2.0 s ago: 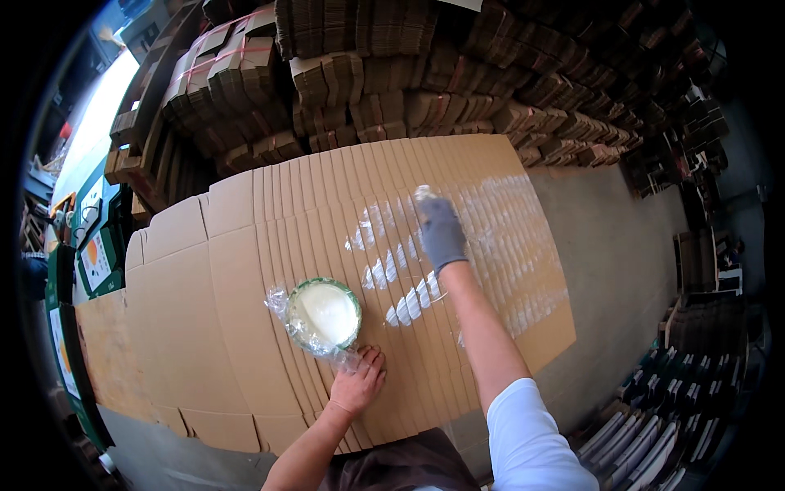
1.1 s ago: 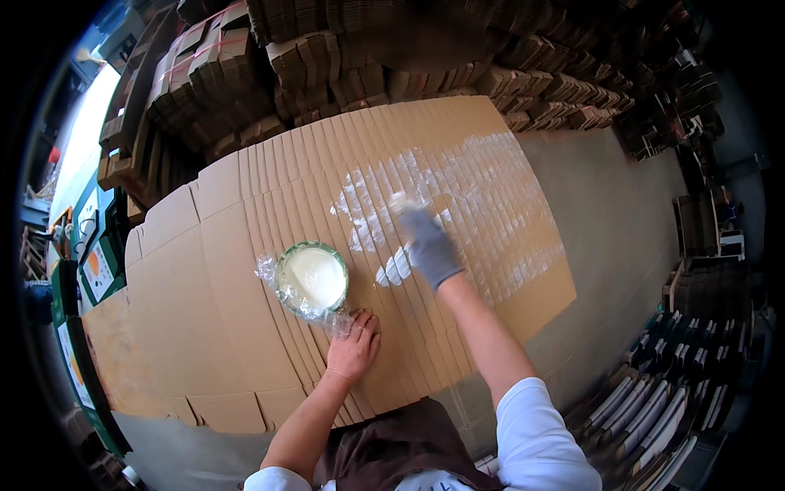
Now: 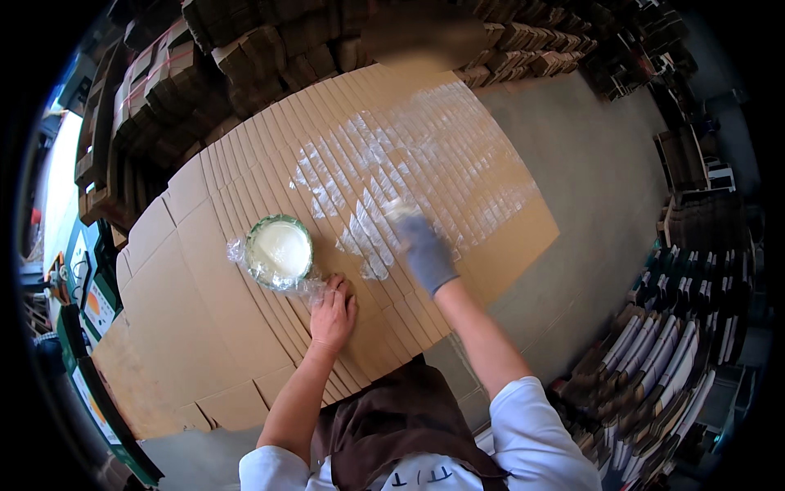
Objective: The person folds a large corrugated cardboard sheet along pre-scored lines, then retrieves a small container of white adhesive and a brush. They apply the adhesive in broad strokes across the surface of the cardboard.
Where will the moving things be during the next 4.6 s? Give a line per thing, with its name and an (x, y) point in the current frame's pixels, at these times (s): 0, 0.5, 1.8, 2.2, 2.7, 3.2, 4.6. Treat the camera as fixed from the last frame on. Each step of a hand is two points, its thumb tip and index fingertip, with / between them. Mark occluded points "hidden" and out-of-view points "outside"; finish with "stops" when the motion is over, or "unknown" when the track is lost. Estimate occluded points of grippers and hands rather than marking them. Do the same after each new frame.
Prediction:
small glue brush with wooden handle: (399, 217) (403, 281) (391, 277) (388, 252) (483, 197) (527, 169) (403, 166)
left hand: (352, 300)/(346, 283) (346, 299)/(342, 283) (342, 302)/(338, 285) (342, 302)/(339, 285) (333, 308)/(332, 291) (329, 312)/(327, 295) (339, 313)/(338, 295)
right hand: (407, 237)/(400, 229) (404, 299)/(402, 293) (409, 286)/(402, 274) (402, 274)/(388, 263) (482, 220)/(479, 206) (528, 174)/(526, 169) (410, 182)/(408, 180)

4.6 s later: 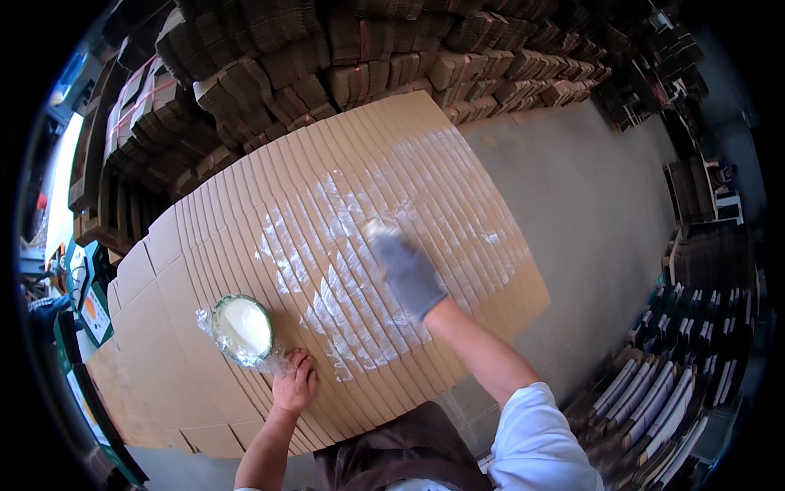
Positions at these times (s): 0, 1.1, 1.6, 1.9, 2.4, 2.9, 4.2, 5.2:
small glue brush with wooden handle: (381, 234) (380, 165) (402, 157) (319, 190) (306, 195) (338, 172) (352, 237) (330, 190)
right hand: (388, 253)/(386, 251) (373, 196)/(367, 182) (404, 176)/(398, 165) (322, 211)/(316, 205) (311, 222)/(301, 212) (336, 190)/(335, 187) (369, 252)/(355, 237) (340, 208)/(329, 198)

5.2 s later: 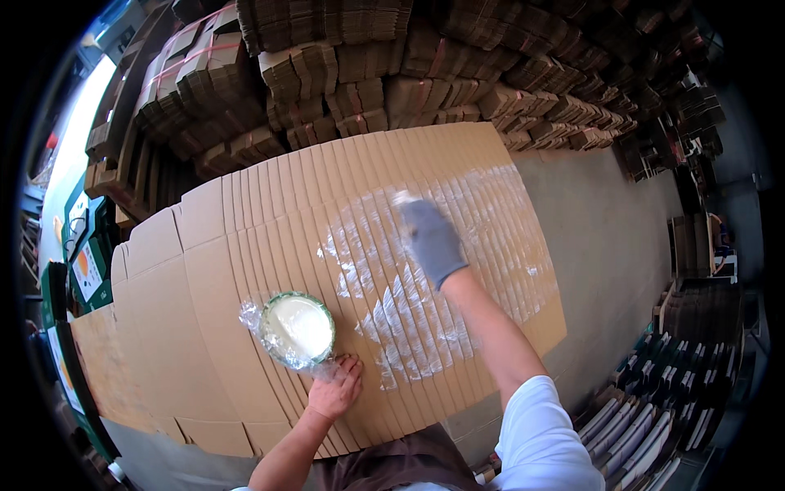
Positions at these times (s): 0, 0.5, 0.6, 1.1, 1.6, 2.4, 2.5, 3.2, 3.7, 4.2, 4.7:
small glue brush with wooden handle: (405, 203) (397, 207) (371, 235) (410, 244) (433, 268) (396, 258) (423, 246) (391, 324) (462, 291) (425, 311) (425, 295)
left hand: (358, 380)/(360, 364) (357, 380)/(359, 364) (358, 380)/(360, 363) (358, 379)/(360, 362) (358, 377)/(359, 360) (357, 375)/(360, 358) (358, 375)/(361, 358) (355, 375)/(356, 358) (354, 373)/(355, 356) (354, 372)/(356, 355) (347, 369)/(349, 352)
right hand: (411, 222)/(403, 210) (393, 209)/(393, 211) (378, 227)/(381, 224) (410, 249)/(410, 249) (427, 281)/(426, 277) (402, 262)/(404, 259) (423, 253)/(424, 250) (390, 345)/(387, 339) (448, 320)/(445, 303) (427, 334)/(423, 325) (431, 300)/(427, 301)

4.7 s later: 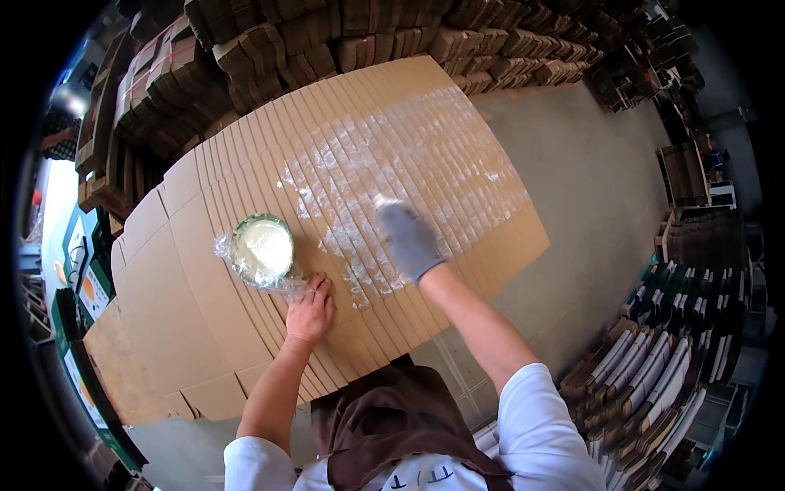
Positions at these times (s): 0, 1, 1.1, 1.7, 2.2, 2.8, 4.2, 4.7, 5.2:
small glue brush with wooden handle: (386, 207) (408, 285) (419, 278) (397, 235) (446, 206) (481, 183) (444, 94) (357, 134) (384, 118)
left hand: (328, 300)/(326, 281) (326, 299)/(325, 280) (326, 298)/(325, 280) (332, 300)/(329, 282) (330, 304)/(329, 285) (318, 313)/(317, 292) (327, 318)/(328, 301) (335, 314)/(335, 295) (338, 312)/(336, 292)
right hand: (392, 211)/(390, 215) (418, 296)/(415, 291) (431, 288)/(427, 283) (401, 258)/(397, 249) (444, 228)/(440, 214) (479, 204)/(479, 192) (436, 103)/(432, 99) (374, 146)/(362, 135) (392, 109)/(390, 114)

